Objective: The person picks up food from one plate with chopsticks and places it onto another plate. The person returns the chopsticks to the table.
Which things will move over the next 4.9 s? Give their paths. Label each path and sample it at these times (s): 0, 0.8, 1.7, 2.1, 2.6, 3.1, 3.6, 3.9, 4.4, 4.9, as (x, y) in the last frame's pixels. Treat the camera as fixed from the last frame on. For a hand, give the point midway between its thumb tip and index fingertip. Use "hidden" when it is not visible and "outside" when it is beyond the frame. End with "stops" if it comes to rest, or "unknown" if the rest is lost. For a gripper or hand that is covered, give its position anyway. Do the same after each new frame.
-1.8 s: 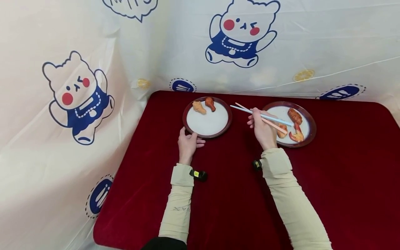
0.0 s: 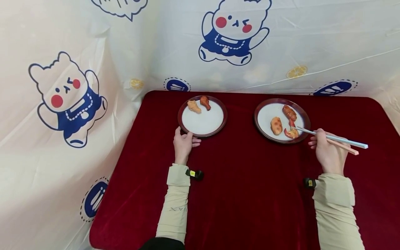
pair of blue and pink chopsticks: (327, 138) (323, 136) (323, 138) (324, 138) (325, 137) (326, 138) (327, 138) (326, 136) (311, 129) (280, 122)
red and yellow crab claw: (292, 131) (292, 131) (292, 131) (293, 131) (291, 129) (290, 127) (290, 126) (288, 122) (274, 114) (245, 110)
right hand: (311, 130) (309, 134) (308, 135) (309, 135) (309, 133) (309, 133) (310, 130) (308, 128) (294, 121) (264, 115)

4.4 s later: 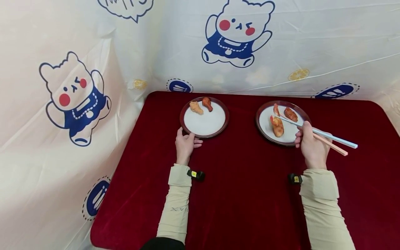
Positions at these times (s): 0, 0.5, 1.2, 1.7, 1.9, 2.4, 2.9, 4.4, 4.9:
pair of blue and pink chopsticks: (312, 132) (282, 124) (250, 121) (241, 122) (238, 121) (237, 121) (240, 121) (311, 145) (302, 144)
red and yellow crab claw: (276, 116) (247, 112) (223, 114) (220, 117) stops
right hand: (296, 123) (266, 117) (236, 117) (229, 121) (227, 122) (225, 121) (228, 121) (295, 136) (288, 139)

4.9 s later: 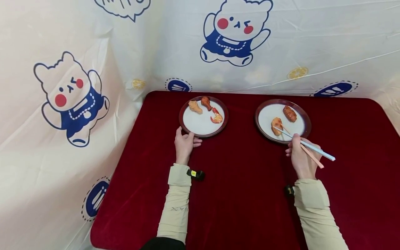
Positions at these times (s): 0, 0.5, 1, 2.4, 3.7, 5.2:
pair of blue and pink chopsticks: (302, 143) (298, 141) (308, 139) (313, 138) (313, 136) (304, 138)
right hand: (287, 137) (287, 138) (295, 135) (298, 131) (296, 131) (288, 135)

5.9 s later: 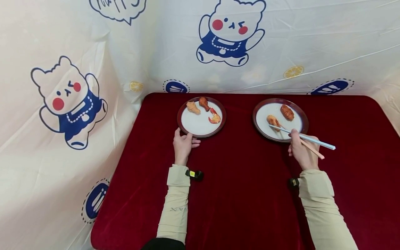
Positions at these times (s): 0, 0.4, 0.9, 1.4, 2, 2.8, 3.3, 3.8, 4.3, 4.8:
pair of blue and pink chopsticks: (300, 138) (300, 135) (299, 133) (303, 135) (306, 138) (308, 138) (298, 133) (295, 134) (299, 136) (299, 139)
golden chicken wing: (273, 123) (273, 122) (271, 122) (270, 123) (271, 123) (266, 127) (264, 125) stops
right hand: (285, 136) (284, 131) (284, 130) (284, 130) (289, 131) (291, 133) (280, 129) (278, 128) (283, 129) (287, 133)

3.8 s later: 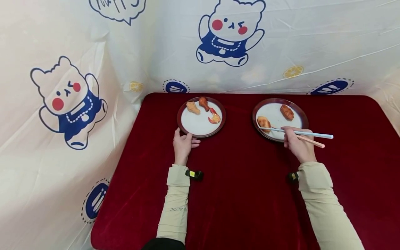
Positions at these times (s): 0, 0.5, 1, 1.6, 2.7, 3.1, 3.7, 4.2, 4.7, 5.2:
pair of blue and pink chopsticks: (294, 134) (299, 136) (299, 139) (301, 141) (301, 131) (298, 129) (302, 134) (304, 136) (307, 137) (312, 140)
right hand: (278, 128) (283, 129) (287, 133) (289, 135) (288, 117) (289, 116) (292, 123) (296, 126) (301, 131) (307, 134)

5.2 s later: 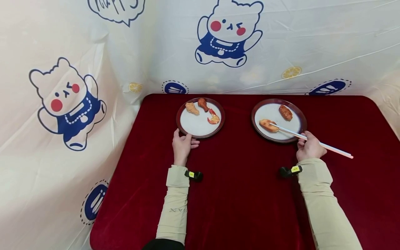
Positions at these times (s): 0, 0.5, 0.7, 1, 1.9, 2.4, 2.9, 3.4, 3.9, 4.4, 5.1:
pair of blue and pink chopsticks: (310, 140) (310, 140) (306, 137) (297, 133) (250, 129) (237, 130) (226, 127) (222, 126) (237, 126) (286, 125) (306, 115)
golden chicken wing: (269, 126) (269, 123) (266, 119) (258, 116) (215, 120) (202, 123) (194, 123) (190, 123) stops
right hand: (305, 134) (304, 132) (300, 130) (292, 128) (244, 122) (229, 123) (219, 119) (213, 117) (227, 114) (272, 113) (286, 107)

